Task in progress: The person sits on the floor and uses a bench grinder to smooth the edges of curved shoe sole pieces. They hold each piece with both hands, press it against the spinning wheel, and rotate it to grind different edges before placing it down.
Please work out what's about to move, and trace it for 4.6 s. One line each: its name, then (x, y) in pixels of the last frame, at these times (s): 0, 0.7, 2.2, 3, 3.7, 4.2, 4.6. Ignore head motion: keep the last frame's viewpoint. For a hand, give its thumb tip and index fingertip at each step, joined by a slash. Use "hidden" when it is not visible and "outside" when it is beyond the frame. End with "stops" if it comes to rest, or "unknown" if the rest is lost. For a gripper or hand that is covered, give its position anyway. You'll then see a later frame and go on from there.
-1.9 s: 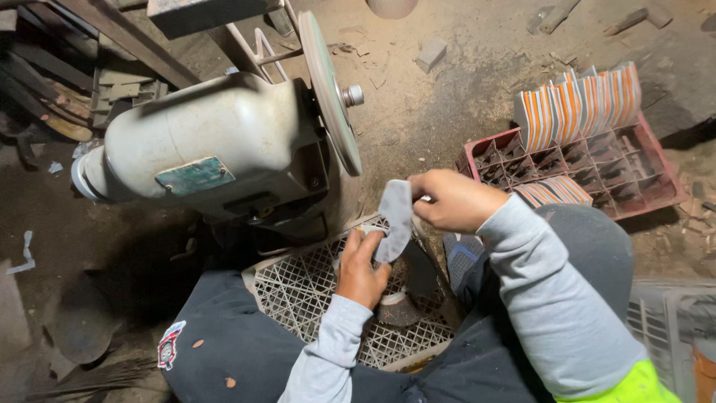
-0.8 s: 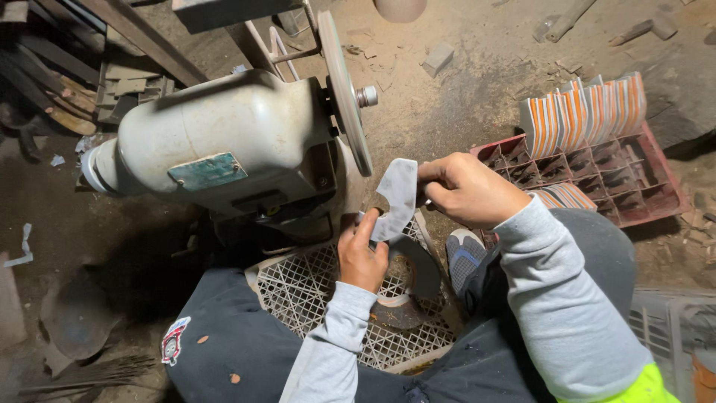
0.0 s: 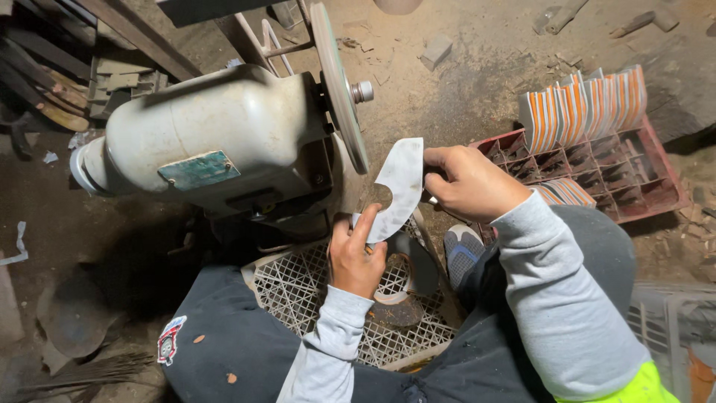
gray curved sole piece: (405, 190) (377, 175) (407, 253) (426, 256) stops
orange curved sole piece: (396, 312) (396, 312) (396, 312) (388, 215) (350, 162) (377, 191) (359, 173)
left hand: (379, 246)/(374, 209) (405, 233)/(391, 196) (372, 281)/(341, 239) (375, 243)/(357, 216) (372, 222)/(368, 210) (362, 238)/(347, 206) (377, 226)/(374, 208)
right hand: (430, 177)/(411, 167) (406, 185)/(378, 155) (402, 232)/(392, 206) (397, 185)/(408, 178) (358, 154)/(351, 126) (394, 182)/(380, 177) (379, 165)/(359, 144)

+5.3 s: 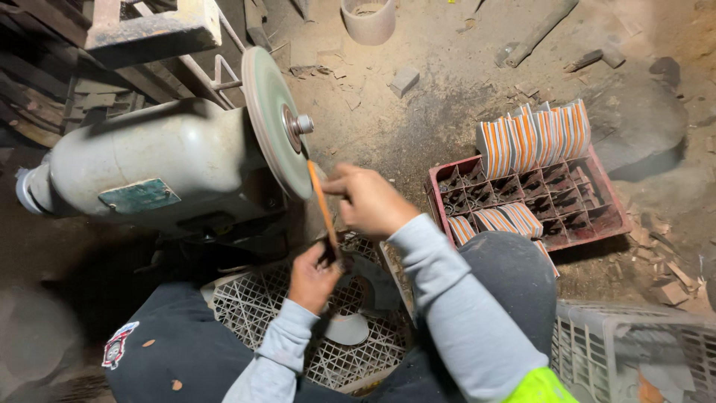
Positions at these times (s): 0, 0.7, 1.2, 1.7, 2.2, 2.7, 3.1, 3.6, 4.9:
orange curved sole piece: (323, 207) (316, 185) (315, 185) (353, 218) (346, 227) (319, 185) (323, 204) (332, 221) (340, 216)
left hand: (341, 256)/(339, 235) (331, 227)/(334, 221) (332, 240)/(337, 231) (382, 288)/(356, 268) (365, 274)/(330, 220) (335, 227)/(330, 201) (349, 256)/(345, 226) (351, 264)/(325, 228) (365, 266)/(346, 225)
right hand: (346, 198)/(324, 184) (337, 172)/(314, 148) (335, 183)/(315, 159) (374, 249)/(363, 196) (356, 190)/(361, 185) (338, 177)/(315, 150) (346, 201)/(319, 181) (359, 201)/(343, 192) (350, 197)/(344, 183)

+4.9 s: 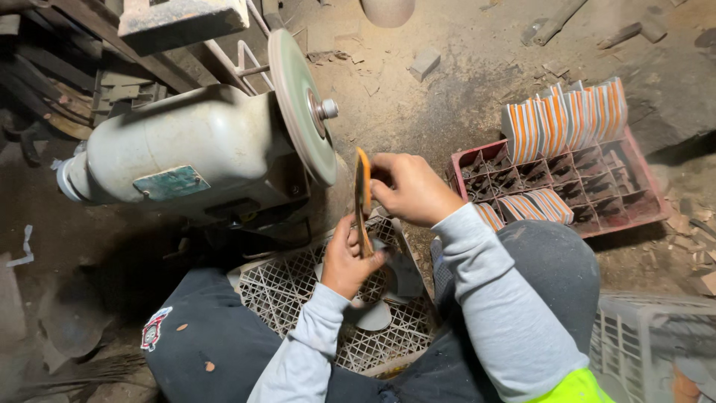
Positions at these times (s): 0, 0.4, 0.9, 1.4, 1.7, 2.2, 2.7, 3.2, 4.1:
orange curved sole piece: (361, 204) (357, 209) (352, 219) (354, 208) (369, 213) (351, 188) (347, 197) (354, 191) (346, 181)
left hand: (387, 254)/(366, 212) (371, 253)/(357, 217) (374, 267)/(355, 221) (369, 251)/(331, 215) (388, 272)/(389, 237) (369, 236)/(359, 201) (378, 249)/(375, 223) (371, 250)/(370, 215) (364, 244)/(357, 206)
right hand: (372, 184)/(365, 170) (376, 204)/(360, 187) (376, 226)/(358, 200) (394, 212)/(385, 198) (376, 201)/(374, 179) (357, 169)/(352, 163) (364, 188)/(342, 169) (366, 176)/(350, 159) (358, 169)/(337, 145)

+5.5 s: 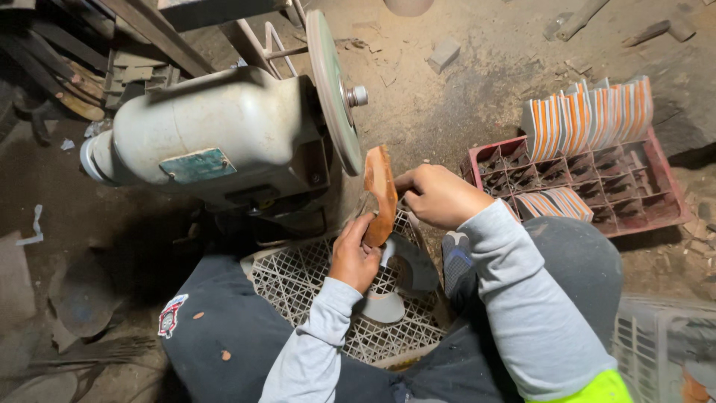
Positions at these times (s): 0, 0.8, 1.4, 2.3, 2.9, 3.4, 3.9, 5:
orange curved sole piece: (384, 196) (369, 191) (362, 166) (367, 171) (392, 189) (368, 176) (395, 188) (395, 183)
left hand: (371, 247)/(371, 218) (385, 245)/(387, 208) (374, 225)/(367, 191) (376, 233)/(367, 196) (365, 240)/(363, 208) (381, 235)/(384, 205) (368, 244)/(366, 210) (376, 245)/(367, 209)
right hand: (408, 196)/(389, 186) (386, 193)/(367, 167) (383, 161)/(362, 132) (389, 166)/(363, 137) (425, 187)/(405, 181) (391, 177)/(364, 145) (426, 188)/(409, 171) (424, 176)/(404, 163)

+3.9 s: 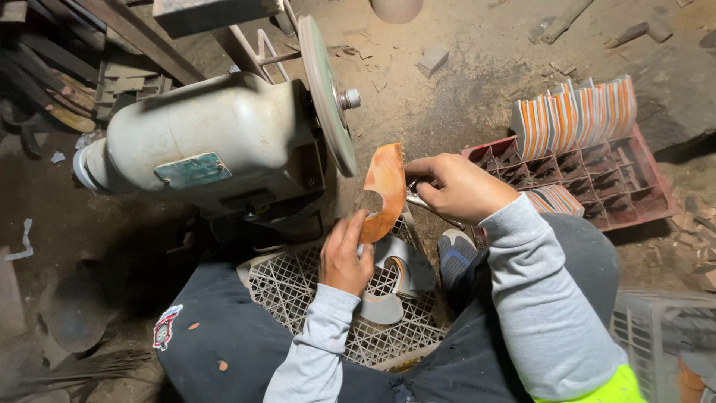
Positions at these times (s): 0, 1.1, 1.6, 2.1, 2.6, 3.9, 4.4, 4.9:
orange curved sole piece: (389, 190) (389, 186) (354, 162) (358, 184) (389, 211) (364, 197) (363, 179) (364, 177)
left hand: (365, 247)/(362, 213) (372, 248)/(362, 212) (375, 201)/(383, 206) (379, 232)/(380, 220) (415, 256)/(391, 237) (386, 238)/(352, 202) (377, 216)/(380, 187) (382, 223)/(379, 189)
right hand: (420, 189)/(402, 173) (418, 177)/(398, 165) (373, 149)/(351, 117) (379, 185)/(353, 150) (409, 211)/(396, 174) (413, 185)/(392, 180) (379, 170)/(357, 147) (380, 175)/(358, 150)

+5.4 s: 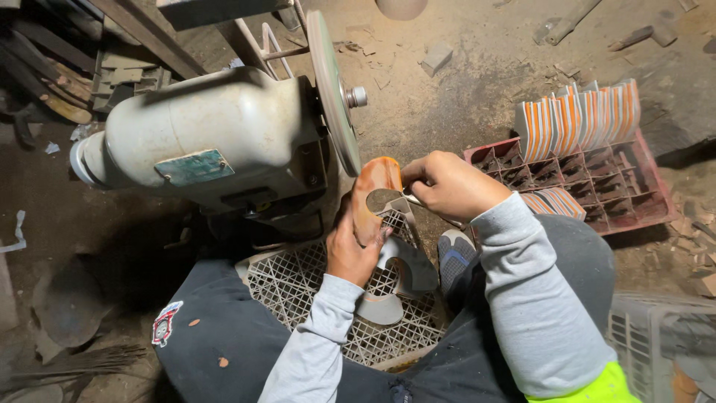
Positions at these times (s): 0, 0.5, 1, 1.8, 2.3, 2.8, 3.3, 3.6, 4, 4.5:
orange curved sole piece: (365, 193) (366, 176) (373, 193) (372, 186) (382, 195) (376, 187) (368, 180) (368, 197) (370, 188) (376, 201)
left hand: (384, 223)/(355, 189) (379, 231)/(376, 188) (390, 233)/(371, 192) (388, 226)/(375, 190) (376, 240)/(352, 192) (393, 233)/(357, 193) (381, 220)/(386, 195) (386, 242)/(357, 208) (388, 229)/(386, 198) (366, 245)/(346, 202)
right hand: (416, 189)/(399, 183) (379, 181)/(356, 154) (401, 187)/(382, 171) (398, 174)/(378, 157) (441, 182)/(414, 178) (424, 154)/(407, 157) (388, 175)/(367, 154) (415, 196)/(397, 191) (389, 175)/(371, 161) (432, 181)/(411, 179)

